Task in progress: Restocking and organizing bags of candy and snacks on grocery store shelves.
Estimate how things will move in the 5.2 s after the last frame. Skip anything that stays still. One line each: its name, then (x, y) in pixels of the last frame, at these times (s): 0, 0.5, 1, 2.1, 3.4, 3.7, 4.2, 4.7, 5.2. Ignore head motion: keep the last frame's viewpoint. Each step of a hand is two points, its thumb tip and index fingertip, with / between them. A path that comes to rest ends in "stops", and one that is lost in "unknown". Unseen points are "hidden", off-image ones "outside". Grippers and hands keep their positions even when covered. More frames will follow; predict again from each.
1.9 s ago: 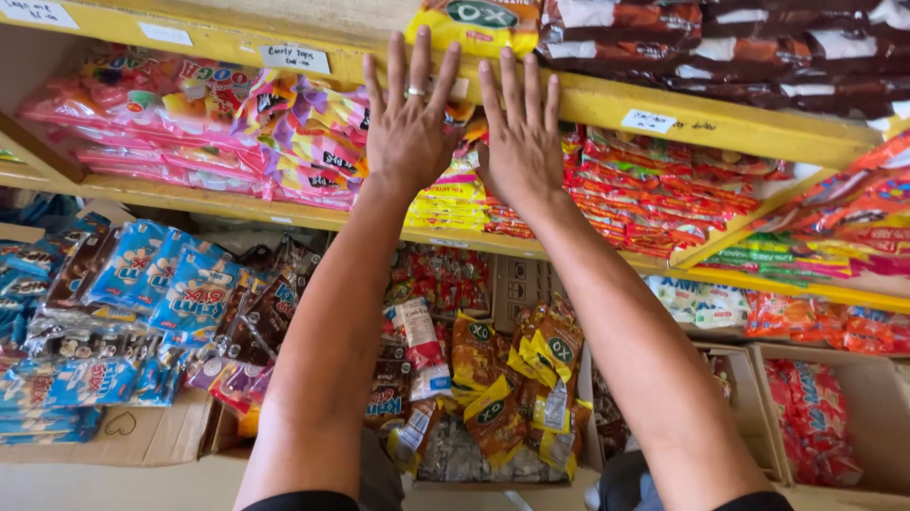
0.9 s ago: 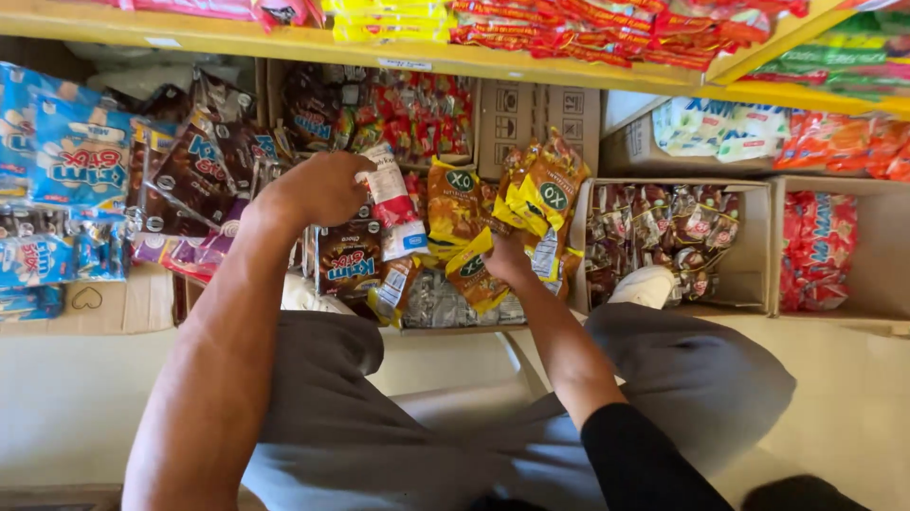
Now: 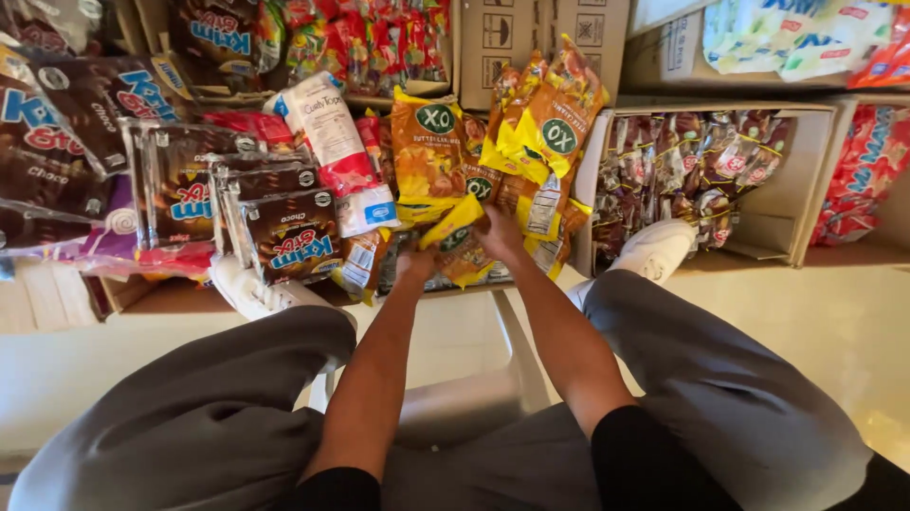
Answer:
yellow-orange X.O. butter caramel candy bag: (459, 244) (469, 261) (478, 377) hidden hidden hidden hidden hidden hidden
left hand: (438, 239)/(429, 235) (427, 207)/(432, 210) (420, 84)/(415, 66) (339, 149)/(323, 55) (480, 304)/(475, 145) (434, 221)/(428, 96) (298, 117)/(337, 61) (76, 83)/outside (201, 169)/(292, 103)
right hand: (467, 230)/(483, 199) (488, 203)/(487, 201) (509, 143)/(505, 59) (474, 227)/(456, 123) (639, 65)/(552, 57) (519, 231)/(496, 119) (505, 317)/(459, 161) (574, 125)/(590, 78) (585, 175)/(537, 98)

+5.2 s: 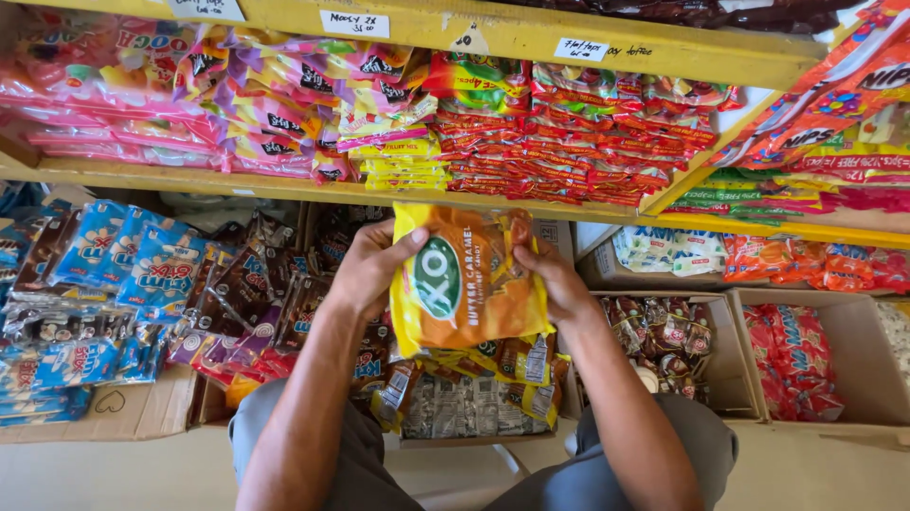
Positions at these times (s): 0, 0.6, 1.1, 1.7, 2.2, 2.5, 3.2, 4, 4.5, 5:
yellow-orange X.O. butter caramel candy bag: (466, 278) (476, 272) (459, 243) (388, 94) outside outside outside outside outside hidden
left hand: (422, 235)/(437, 229) (448, 270)/(457, 247) (437, 257)/(439, 224) (362, 156)/(302, 79) outside outside outside outside (377, 25)/outside (432, 251)/(427, 238)
right hand: (519, 254)/(504, 238) (549, 232)/(511, 214) (505, 244)/(508, 216) (444, 157)/(471, 91) outside outside outside outside (433, 60)/(417, 5) (464, 264)/(463, 249)

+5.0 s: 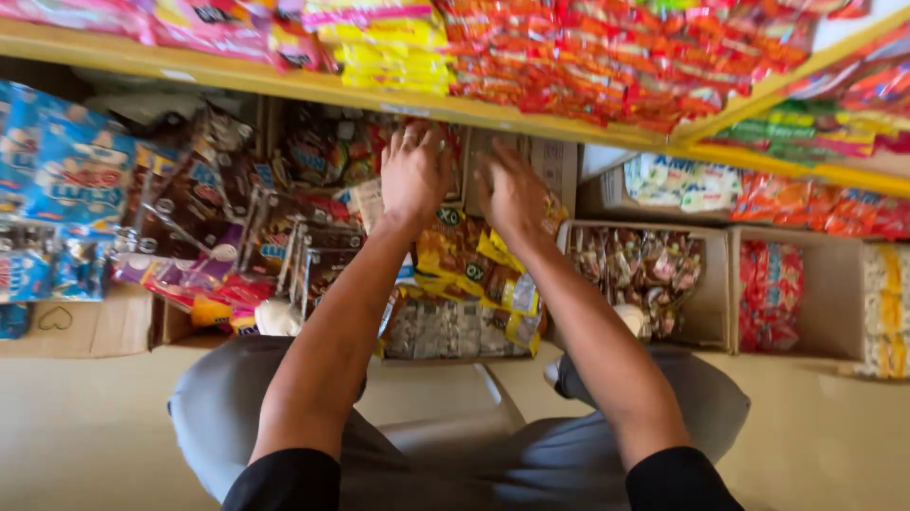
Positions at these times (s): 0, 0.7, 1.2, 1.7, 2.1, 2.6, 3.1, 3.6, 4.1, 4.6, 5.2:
yellow-orange X.O. butter caramel candy bag: (446, 238) (446, 238) (495, 241) (495, 206) (517, 273) (515, 287) (510, 251) (538, 244) (545, 194) (560, 201) (553, 241)
left hand: (446, 149)/(441, 131) (433, 255)/(438, 245) (466, 246)/(473, 233) (448, 195)/(418, 160) (473, 185)/(482, 185) (457, 175)/(473, 196) (419, 155)/(416, 145) (426, 155)/(435, 160) (420, 146)/(443, 148) (424, 151)/(417, 150) (488, 206)/(495, 183)
right hand: (484, 169)/(484, 150) (474, 300)/(475, 293) (517, 242)/(487, 260) (500, 219)/(488, 192) (539, 190)/(523, 185) (541, 194)/(519, 200) (504, 252)/(494, 205) (600, 199)/(533, 180) (598, 175)/(562, 148) (635, 163)/(603, 144) (578, 211)/(560, 161)

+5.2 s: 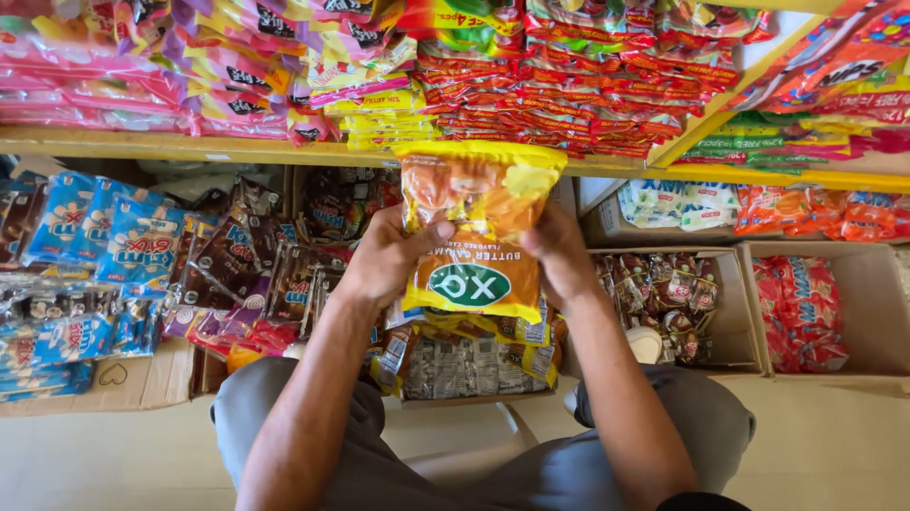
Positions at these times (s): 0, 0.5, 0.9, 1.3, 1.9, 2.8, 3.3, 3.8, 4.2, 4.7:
yellow-orange X.O. butter caramel candy bag: (475, 231) (469, 264) (482, 255) (467, 253) (482, 237) (463, 211) (443, 209) (445, 179) (446, 181) outside
left hand: (454, 232)/(461, 213) (440, 204)/(449, 224) (451, 208)/(462, 220) (411, 189)/(437, 200) (448, 213)/(454, 207) (436, 211)/(435, 186) (411, 189)/(421, 182) (420, 201)/(427, 185) (417, 202)/(426, 188) (294, 92)/(254, 31)
right hand: (538, 229)/(520, 191) (501, 232)/(495, 214) (520, 213)/(511, 200) (483, 252)/(479, 214) (515, 214)/(508, 194) (496, 245)/(491, 215) (486, 248)/(486, 193) (503, 227)/(498, 177) (494, 226)/(486, 190) (413, 83)/(412, 40)

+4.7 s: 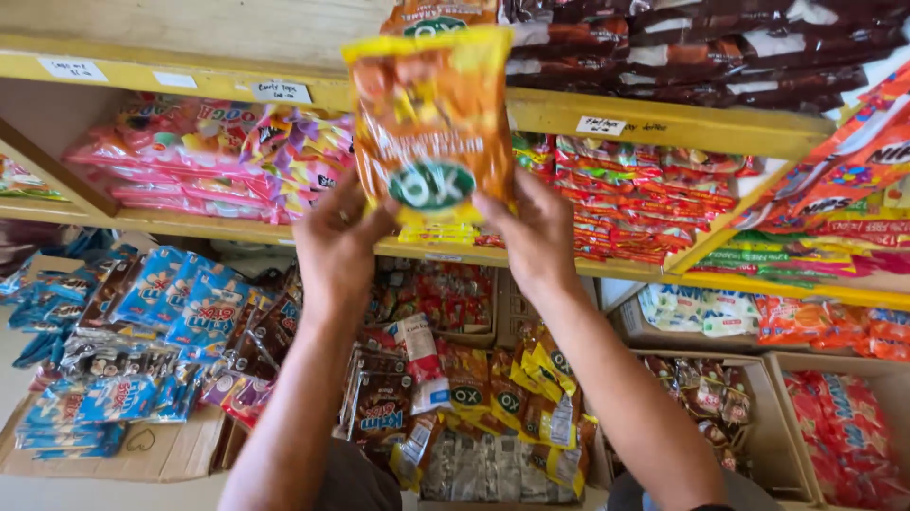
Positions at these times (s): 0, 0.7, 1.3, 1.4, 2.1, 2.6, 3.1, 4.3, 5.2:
yellow-orange X.O. butter caramel candy bag: (431, 131) outside outside outside (426, 2) hidden hidden hidden hidden
yellow-orange X.O. butter caramel candy bag: (465, 379) (465, 379) (465, 379) (465, 379) (465, 379) (465, 379) (455, 393) (472, 443) (491, 372)
left hand: (393, 202)/(370, 163) (395, 8)/outside (406, 41)/outside (391, 44)/outside (391, 80)/(382, 13) (472, 254)/(466, 222) (458, 410)/(448, 397) (459, 417)/(459, 410) (470, 349)/(474, 340)
right hand: (477, 201)/(478, 174) (454, 37)/(488, 3) (474, 54)/(474, 31) (475, 56)/(474, 34) (462, 88)/(474, 44) (487, 257)/(497, 227) (488, 419)/(495, 407) (475, 418)/(473, 418) (512, 352)/(503, 336)

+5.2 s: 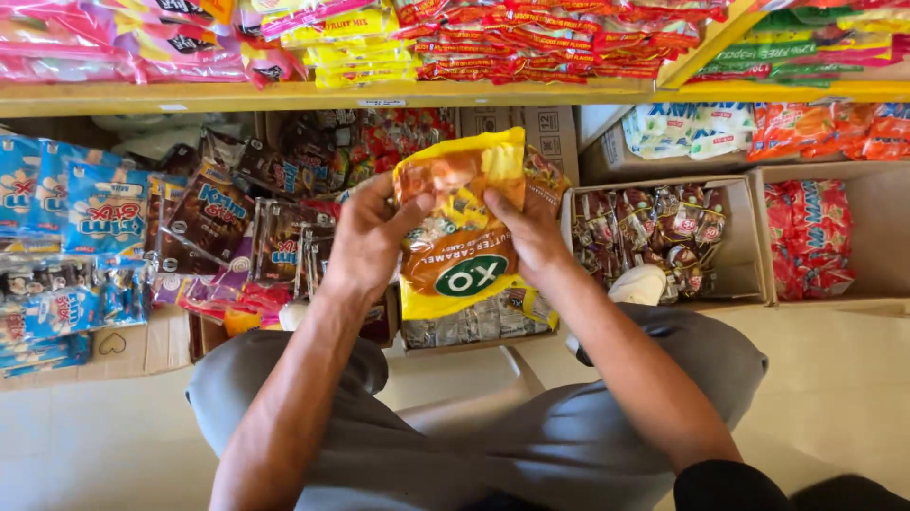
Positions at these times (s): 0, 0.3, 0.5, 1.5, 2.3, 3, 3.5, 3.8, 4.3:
yellow-orange X.O. butter caramel candy bag: (461, 224) (465, 234) (473, 230) (446, 207) (457, 211) (458, 229) (441, 225) (437, 200) (457, 179)
left hand: (430, 197)/(435, 184) (441, 206)/(444, 200) (431, 202)/(436, 198) (428, 195)/(429, 184) (449, 215)/(452, 192) (436, 204)/(448, 206) (395, 174)/(424, 182) (405, 186)/(414, 178) (442, 210)/(444, 194)
right hand: (489, 195)/(477, 175) (496, 201)/(495, 172) (504, 200)/(498, 182) (468, 237)/(462, 190) (476, 220)/(484, 169) (486, 217)/(488, 182) (470, 227)/(468, 192) (468, 231)/(466, 192) (479, 214)/(477, 191)

